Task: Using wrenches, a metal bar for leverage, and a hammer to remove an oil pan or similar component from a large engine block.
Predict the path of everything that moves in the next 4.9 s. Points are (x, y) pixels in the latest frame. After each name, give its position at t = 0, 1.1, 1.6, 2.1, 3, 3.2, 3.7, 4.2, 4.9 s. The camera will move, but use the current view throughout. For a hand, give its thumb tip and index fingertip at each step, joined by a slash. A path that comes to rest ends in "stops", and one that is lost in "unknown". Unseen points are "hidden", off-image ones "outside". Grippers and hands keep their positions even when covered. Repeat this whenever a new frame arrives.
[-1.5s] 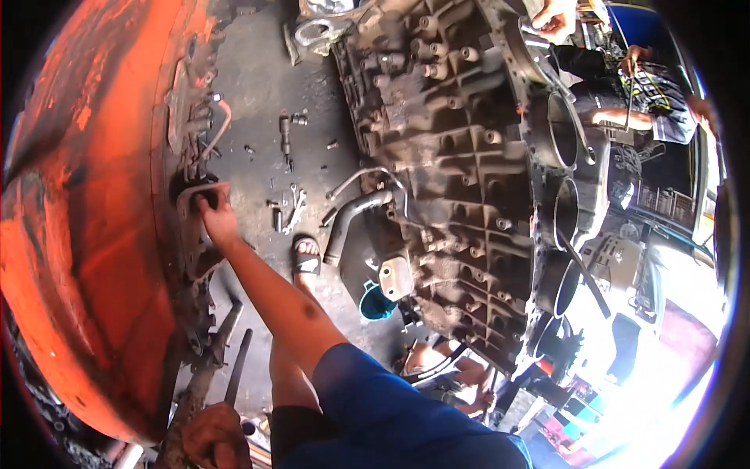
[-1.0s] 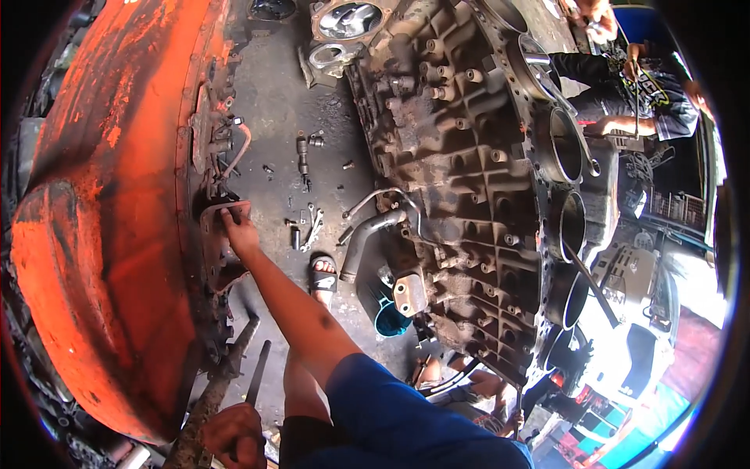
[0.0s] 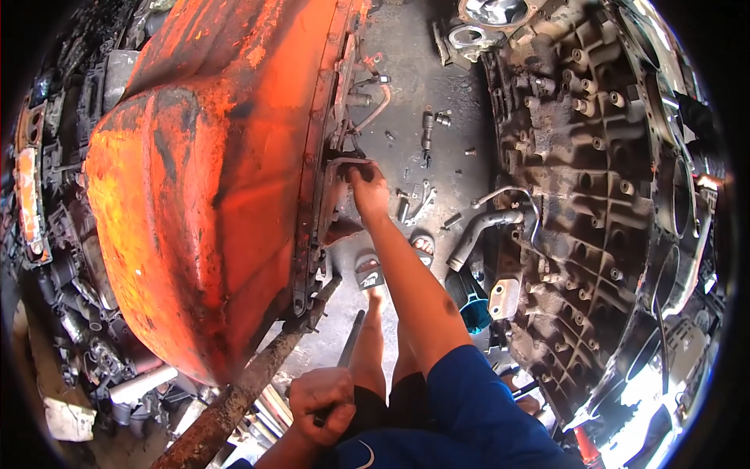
long steel socket wrench handle: (346, 358) (349, 356) (361, 351) (355, 349) (359, 355) (364, 353) (403, 363) outside hidden
large steel socket: (360, 172) (351, 179) (356, 176) (350, 178) (360, 177) (364, 178) (434, 228) outside hidden
left hand: (356, 407)/(340, 409) (362, 401)/(351, 404) (366, 399)/(354, 401) (368, 394)/(356, 398) (381, 399)/(372, 400) (381, 400)/(373, 402) (409, 372)/(396, 361) outside unknown
right hand: (355, 168)/(360, 173) (354, 167)/(352, 181) (353, 170)/(351, 179) (347, 181)/(352, 183) (357, 168)/(353, 183) (356, 175)/(365, 168) (419, 215)/(408, 216) outside unknown

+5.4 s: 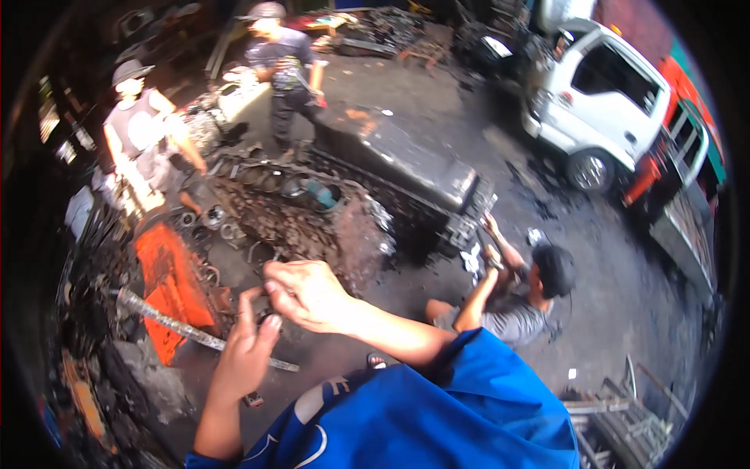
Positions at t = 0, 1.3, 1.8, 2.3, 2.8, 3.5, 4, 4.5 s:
long steel socket wrench handle: (265, 317) (166, 345) (169, 305) (249, 315) (234, 314) (237, 323) (231, 317) (214, 299)
large steel socket: hidden (193, 334) (167, 295) (245, 296) (245, 316) (250, 331) (228, 308) (214, 294)
left hand: (272, 320)/(265, 296) (164, 337)/(154, 331) (177, 310)/(164, 302) (239, 318)/(245, 323) (210, 300)/(216, 298) (216, 305)/(216, 310) (223, 318)/(222, 320) (216, 295)/(209, 293)
right hand: (271, 286)/(279, 286) (200, 346)/(182, 323) (163, 291)/(164, 281) (240, 295)/(245, 301) (241, 315)/(244, 320) (245, 323)/(254, 328) (233, 317)/(236, 326) (221, 311)/(219, 309)

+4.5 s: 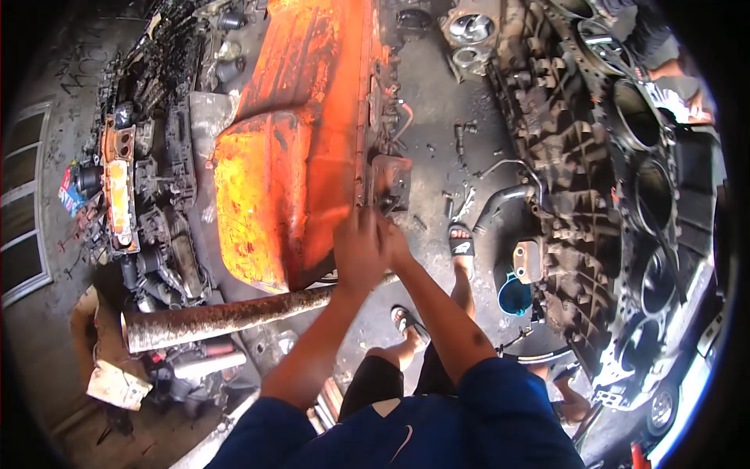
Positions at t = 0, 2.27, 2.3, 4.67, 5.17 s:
long rusty metal pipe: (246, 314) outside outside hidden outside
left hand: (393, 240)/(383, 218) outside outside unknown
right hand: (380, 229)/(378, 215) outside outside unknown

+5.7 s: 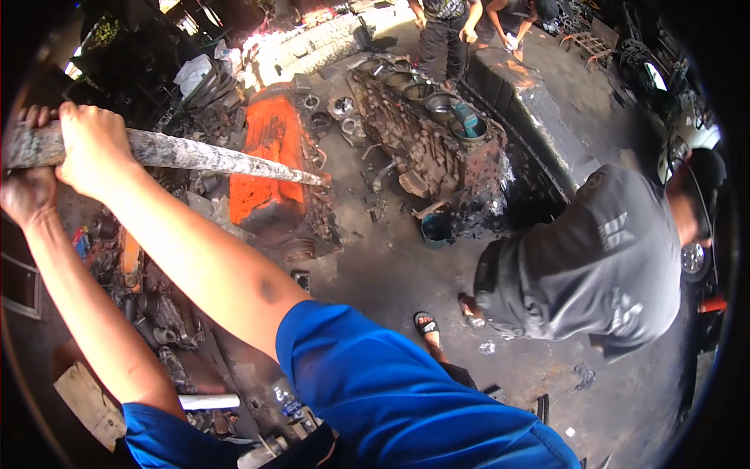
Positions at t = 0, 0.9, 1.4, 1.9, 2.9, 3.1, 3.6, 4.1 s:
long rusty metal pipe: (176, 152) (259, 381) (342, 338) (377, 309) (374, 267) (381, 256) (385, 305) (311, 312)
right hand: (65, 168)/(74, 128) (271, 450)/(238, 442) (369, 398)/(356, 395) (369, 287)/(377, 282) (370, 226)/(370, 225) (341, 199)/(345, 199) (342, 207)/(344, 214) (347, 210)/(353, 221)

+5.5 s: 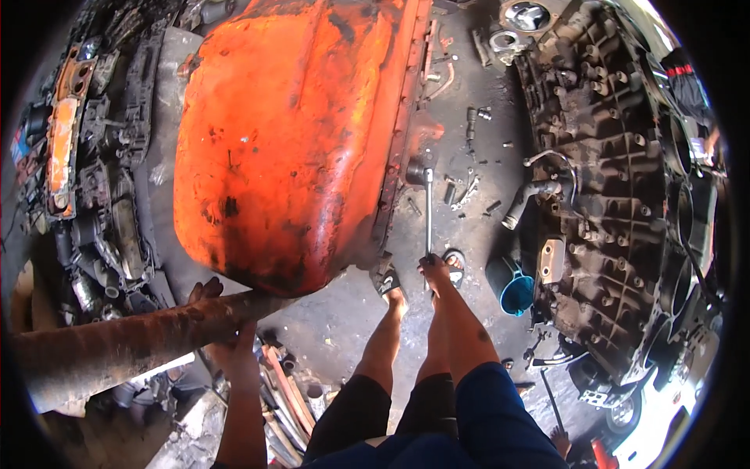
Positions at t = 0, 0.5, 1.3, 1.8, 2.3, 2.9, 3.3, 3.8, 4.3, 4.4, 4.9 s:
long rusty metal pipe: (182, 328) (166, 353) (135, 295) (133, 293) (127, 301) stops
long steel socket wrench handle: (429, 229) (426, 232) (435, 226) (435, 223) (438, 225) (447, 197) (457, 126) (413, 247) (441, 188) (445, 147) (432, 244)
large steel socket: (417, 175) (417, 175) (417, 175) (417, 175) (417, 175) (410, 184) (406, 176) (418, 156) (409, 190) (407, 183) (454, 103)
left hand: (254, 321)/(207, 294) (203, 348)/(173, 322) (150, 290)/(138, 274) (174, 287)/(142, 262) (342, 363)/(348, 358) (415, 341)/(413, 341) (441, 333)/(440, 322) (318, 184)/(294, 135) (339, 182)/(290, 127) (336, 180)/(294, 122) (341, 186)/(304, 132)
right hand: (420, 258)/(420, 260) (416, 262)/(418, 265) (425, 259)/(427, 260) (425, 259)/(428, 260) (428, 260)/(429, 262) (455, 197)/(461, 194) (488, 84)/(494, 83) (411, 301)/(411, 293) (454, 171)/(454, 171) (465, 104)/(474, 102) (430, 326)/(433, 312)

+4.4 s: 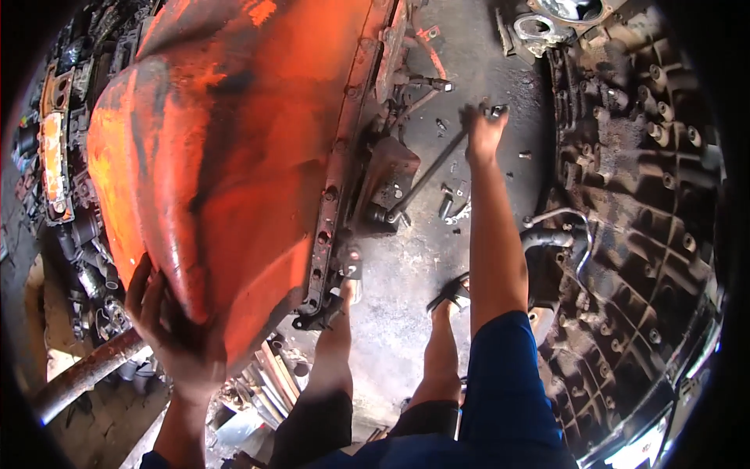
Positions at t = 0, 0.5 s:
long steel socket wrench handle: (436, 164) (390, 298)
large steel socket: (377, 215) (346, 240)
left hand: (213, 315)/(150, 273) (218, 322)/(167, 272)
right hand: (468, 112)/(484, 107) (370, 385)/(375, 372)

